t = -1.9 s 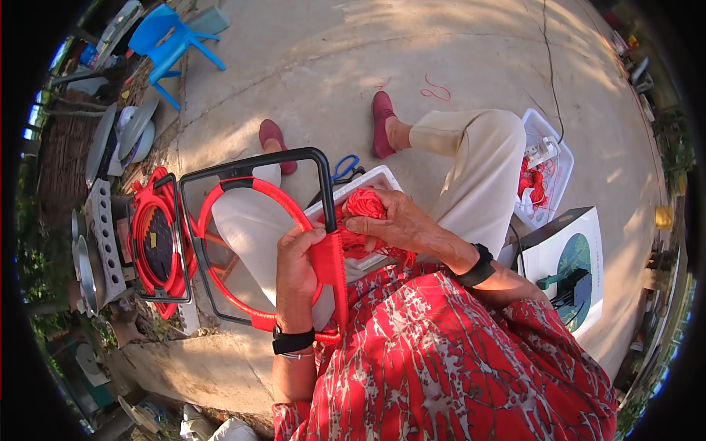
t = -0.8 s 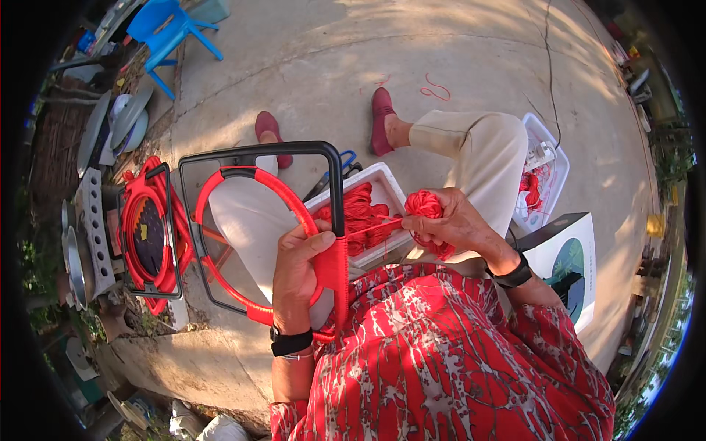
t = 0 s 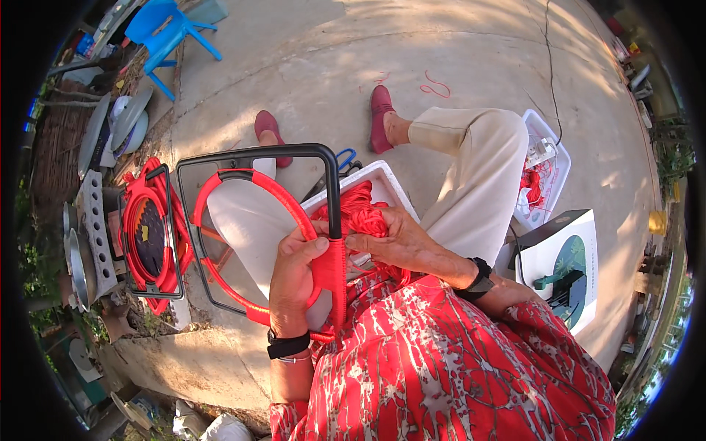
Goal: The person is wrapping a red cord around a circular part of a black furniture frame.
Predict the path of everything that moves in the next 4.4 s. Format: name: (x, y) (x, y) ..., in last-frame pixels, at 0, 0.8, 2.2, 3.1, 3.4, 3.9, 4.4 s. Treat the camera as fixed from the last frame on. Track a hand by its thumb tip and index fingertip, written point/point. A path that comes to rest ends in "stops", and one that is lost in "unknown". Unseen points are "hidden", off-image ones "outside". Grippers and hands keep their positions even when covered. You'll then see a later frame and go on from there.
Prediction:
black metal frame with red-wrapped ring: (263, 238) (262, 239) (262, 247) (248, 254) (247, 255) (250, 257) (251, 260)
bundle of red cord: (373, 232) (371, 232) (413, 199) (394, 169) (321, 241) (319, 227) (294, 228)
left hand: (325, 244)/(329, 229) (328, 250)/(322, 233) (328, 242)/(323, 237) (278, 253)/(279, 241) (265, 262)/(275, 245) (262, 263)/(278, 234) (262, 271)/(281, 234)
right hand: (348, 242)/(345, 239) (347, 242)/(349, 245) (394, 208)/(384, 197) (376, 187)/(374, 173) (309, 276)/(298, 248) (304, 264)/(291, 244) (283, 264)/(268, 246)

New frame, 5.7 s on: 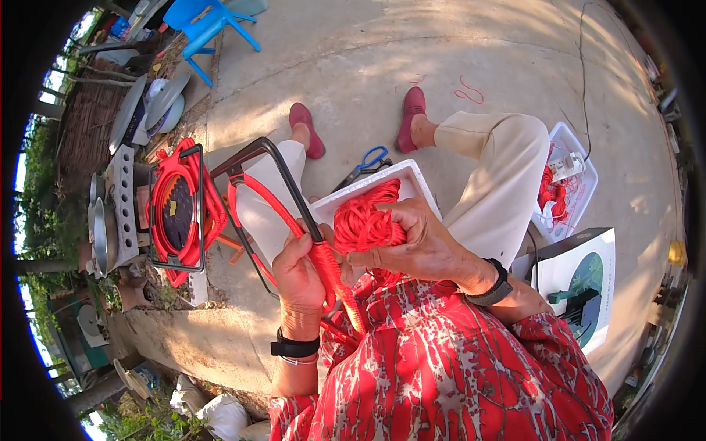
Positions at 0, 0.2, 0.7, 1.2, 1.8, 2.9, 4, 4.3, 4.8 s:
bundle of red cord: (370, 227) (366, 226) (379, 220) (384, 216) (392, 214) (467, 151) (346, 214) (343, 209) (331, 206)
left hand: (301, 238)/(313, 213) (305, 239)/(314, 227) (304, 227)/(322, 225) (314, 233)/(322, 232) (326, 243)/(329, 239) (338, 228)/(347, 228) (343, 227)/(354, 221) (340, 218)/(347, 215) (352, 223)/(362, 214)
right hand: (354, 265)/(339, 235) (348, 266)/(333, 233) (363, 239)/(355, 226) (364, 233)/(360, 225) (369, 228)/(363, 221) (464, 124)/(440, 124) (368, 223)/(365, 201) (377, 246)/(383, 238) (341, 210)/(324, 185)

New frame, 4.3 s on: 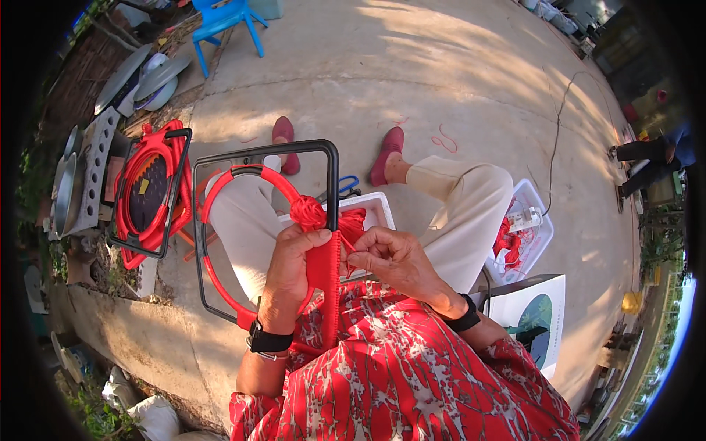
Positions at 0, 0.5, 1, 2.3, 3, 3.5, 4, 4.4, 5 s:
bundle of red cord: (325, 220) (317, 215) (345, 201) (436, 250) (382, 223) (416, 241) (419, 253) (430, 249) (523, 221)
left hand: (322, 228)/(327, 227) (332, 235)/(341, 229) (333, 238)/(330, 201) (324, 234)/(324, 208) (316, 238)/(317, 219) (318, 238)/(320, 225) (311, 235)/(313, 231) (312, 237)/(311, 234) (300, 227)/(301, 224)
right hand: (353, 259)/(358, 254) (328, 219)/(318, 193) (364, 190)/(362, 170) (438, 209)/(412, 196) (376, 222)/(370, 171) (414, 233)/(400, 195) (419, 249)/(400, 221) (436, 229)/(428, 201) (555, 202)/(553, 189)

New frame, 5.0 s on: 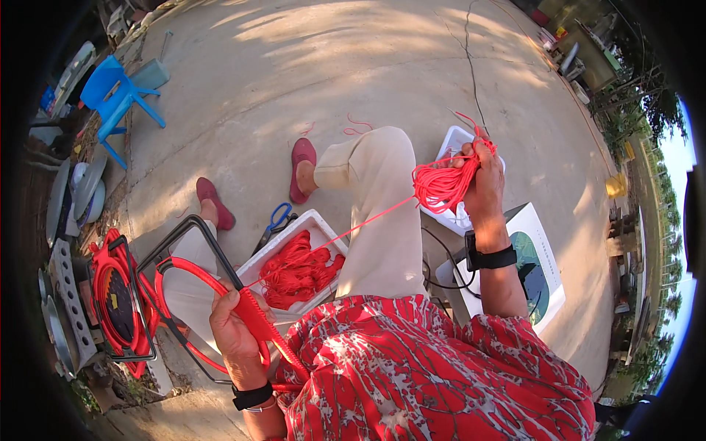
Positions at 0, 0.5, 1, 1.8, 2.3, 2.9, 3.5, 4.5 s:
bundle of red cord: (452, 179) (472, 161) (397, 194) (336, 244) (287, 265) (295, 270) (297, 204) (268, 204)
left hand: (232, 289)/(233, 285) (226, 289)/(231, 290) (238, 288)/(237, 283) (248, 290)/(247, 285) (261, 288)/(260, 282) (261, 287)/(263, 283) (253, 288)/(254, 282) (267, 283)/(261, 262)
right hand: (479, 144)/(472, 130) (484, 137)/(496, 118) (394, 204)/(379, 176) (312, 255)/(316, 241) (269, 281)/(281, 287) (276, 285)/(289, 294) (289, 228)/(281, 195) (266, 263)/(264, 255)

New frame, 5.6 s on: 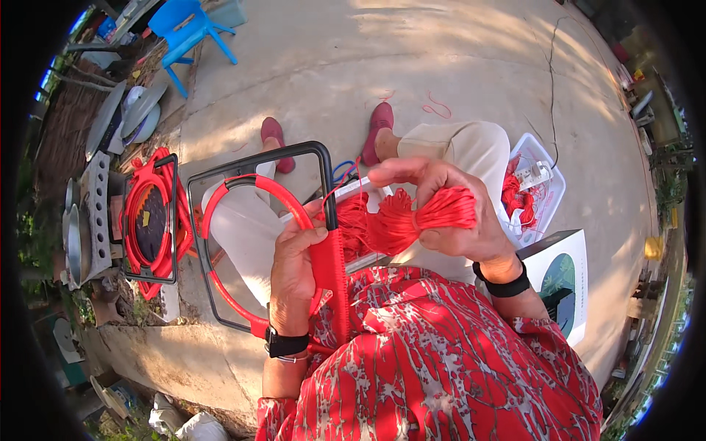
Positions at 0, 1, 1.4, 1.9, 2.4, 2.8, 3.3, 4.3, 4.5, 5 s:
bundle of red cord: (419, 218) (360, 220) (392, 248) (411, 239) (446, 223) (441, 274) (442, 240) (317, 210) (300, 214) (297, 230)
left hand: (322, 231)/(320, 204) (316, 235)/(316, 206) (312, 239)/(313, 219) (314, 235)/(311, 235) (317, 236)/(322, 232) (312, 234)/(323, 231) (317, 237)/(320, 237) (301, 243)/(303, 238) (302, 241)/(305, 230) (302, 240)/(307, 232)
right hand: (420, 236)/(426, 205) (344, 222)/(339, 215) (376, 266)/(370, 257) (388, 249)/(382, 241) (417, 240)/(422, 233) (415, 306)/(411, 289) (416, 266)/(404, 243) (317, 213)/(310, 193) (311, 225)/(299, 206) (312, 231)/(298, 218)

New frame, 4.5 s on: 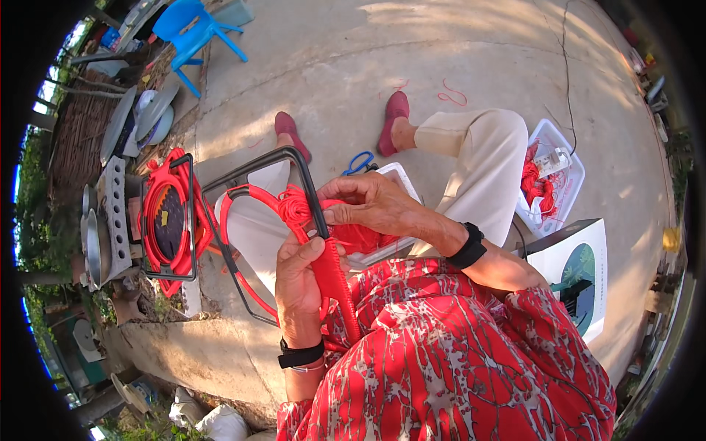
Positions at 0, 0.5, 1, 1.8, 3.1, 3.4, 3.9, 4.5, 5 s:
bundle of red cord: (314, 209) (312, 225) (312, 226) (307, 227) (430, 182) (358, 230) (361, 254) (409, 267) (427, 250)
left hand: (317, 236)/(320, 225) (317, 236)/(322, 226) (318, 233)/(319, 220) (328, 233)/(320, 207) (308, 232)/(304, 211) (307, 229)/(306, 213) (311, 230)/(310, 214) (310, 229)/(317, 215) (320, 235)/(319, 238)
right hand: (325, 220)/(313, 202) (327, 226)/(313, 213) (352, 211)/(342, 194) (315, 231)/(301, 210) (430, 159)/(406, 146) (357, 235)/(352, 242) (347, 242)/(349, 250) (401, 253)/(421, 271) (416, 229)/(424, 253)

